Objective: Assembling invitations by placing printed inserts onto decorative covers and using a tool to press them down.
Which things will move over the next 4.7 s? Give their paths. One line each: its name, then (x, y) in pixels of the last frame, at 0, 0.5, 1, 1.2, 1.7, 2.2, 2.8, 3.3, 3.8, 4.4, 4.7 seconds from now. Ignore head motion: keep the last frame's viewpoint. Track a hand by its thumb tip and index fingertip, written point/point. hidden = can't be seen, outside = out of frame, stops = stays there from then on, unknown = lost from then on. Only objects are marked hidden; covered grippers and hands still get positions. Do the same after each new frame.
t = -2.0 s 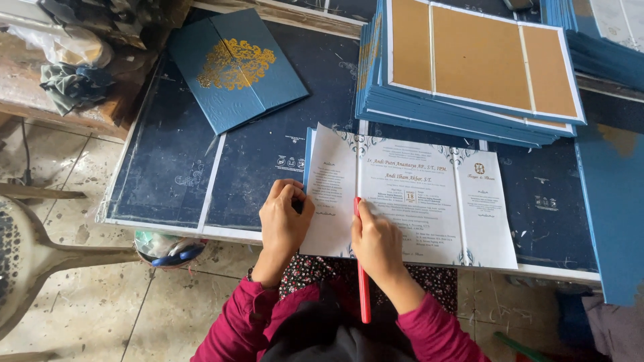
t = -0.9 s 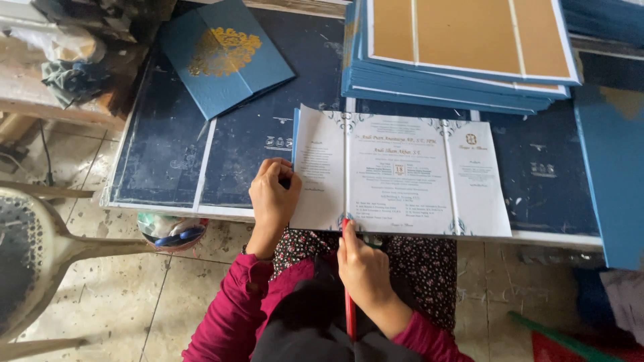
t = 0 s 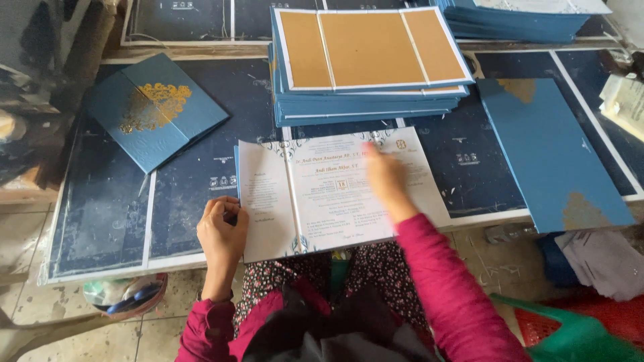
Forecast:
red pressing tool: (382, 181) (327, 183) (358, 214) (404, 232) (476, 214) (458, 193) (444, 161) (433, 156) (436, 222) (403, 228) (387, 162)
left hand: (242, 211)/(238, 214) (238, 211)/(235, 215) (233, 212)/(234, 213) (232, 212)/(235, 214) (228, 209)/(231, 200) (227, 208)/(232, 200) (225, 209)/(230, 203) (229, 206)/(231, 202) stops
right hand: (363, 155)/(361, 156) (309, 172)/(302, 162) (340, 180)/(341, 186) (388, 191)/(385, 211) (441, 205)/(433, 194) (426, 184)/(415, 180) (416, 154)/(406, 150) (404, 152)/(395, 147) (402, 222)/(389, 213) (373, 229)/(359, 228) (357, 162)/(347, 160)

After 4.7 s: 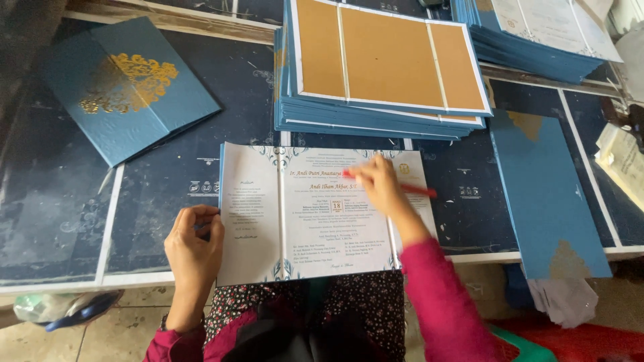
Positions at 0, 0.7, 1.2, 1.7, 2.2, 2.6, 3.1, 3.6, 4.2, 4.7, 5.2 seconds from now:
red pressing tool: (390, 184) (353, 180) (330, 250) (314, 231) (304, 160) (294, 233) (287, 251) (291, 168) (276, 156) (272, 165) (419, 191)
left hand: (214, 218)/(213, 214) (213, 222)/(215, 215) (217, 223)/(216, 217) (221, 224)/(216, 217) (220, 226)/(215, 216) (213, 225)/(214, 213) (209, 222)/(210, 211) (208, 222)/(209, 212) (180, 234)/(183, 227) (216, 231)/(219, 221) (221, 224)/(223, 225)
right hand: (358, 178)/(348, 175) (319, 177)/(306, 171) (295, 247)/(277, 243) (280, 232)/(261, 232) (268, 157)/(254, 153) (260, 232)/(244, 237) (253, 250)/(241, 254) (254, 169)/(244, 168) (241, 151)/(227, 150) (233, 162)/(220, 160) (406, 165)/(405, 154)

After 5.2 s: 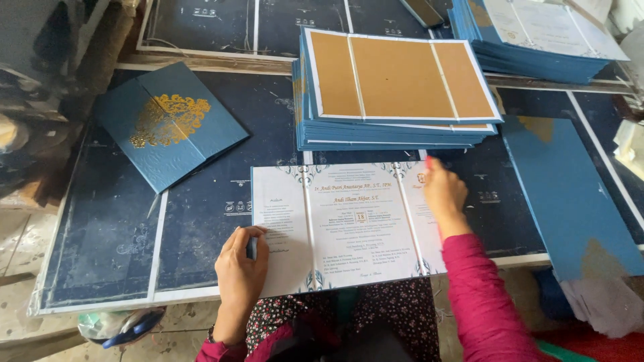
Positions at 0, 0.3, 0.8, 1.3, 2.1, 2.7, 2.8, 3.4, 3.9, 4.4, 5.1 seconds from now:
red pressing tool: (439, 196) (349, 200) (437, 199) (282, 220) (432, 326) (361, 359) (407, 340) (460, 307) (497, 319) (491, 265) (448, 256)
left hand: (258, 237)/(260, 238) (255, 235)/(261, 236) (253, 236)/(254, 230) (208, 246)/(214, 234) (281, 201)/(260, 164) (278, 200)/(260, 162) (279, 199)/(261, 161) (285, 199)/(262, 162) (279, 199)/(253, 159) (269, 236)/(244, 198) (269, 238)/(249, 201)
right hand: (424, 173)/(422, 162) (336, 172)/(337, 182) (430, 172)/(432, 167) (252, 208)/(243, 192) (418, 291)/(418, 266) (340, 333)/(323, 303) (386, 306)/(384, 277) (442, 284)/(449, 251) (477, 282)/(480, 268) (463, 260)/(451, 244) (418, 252)/(404, 238)

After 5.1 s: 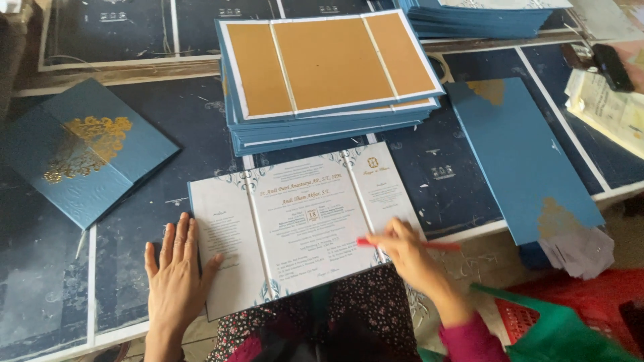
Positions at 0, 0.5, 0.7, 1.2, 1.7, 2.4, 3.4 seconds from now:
red pressing tool: (409, 244) (368, 157) (418, 185) (473, 265) (505, 273) (543, 282) (485, 289)
open invitation with white printed insert: (309, 223) (309, 223) (309, 223) (356, 252) (597, 158) (530, 162) (530, 162)
blue cover with brown inner panels: (328, 63) (328, 63) (328, 63) (328, 63) (328, 63) (333, 64) (349, 110)
left hand: (220, 257)/(192, 221) (222, 258)/(192, 221) (223, 258)/(196, 222) (258, 248)/(248, 206) (246, 214)/(246, 199) (296, 113)/(290, 116) (295, 148)/(299, 149)
right hand: (380, 244)/(363, 232) (346, 146)/(336, 140) (400, 166)/(390, 151) (452, 258)/(448, 255) (636, 269)/(639, 251) (559, 243)/(543, 252) (489, 251)/(474, 254)

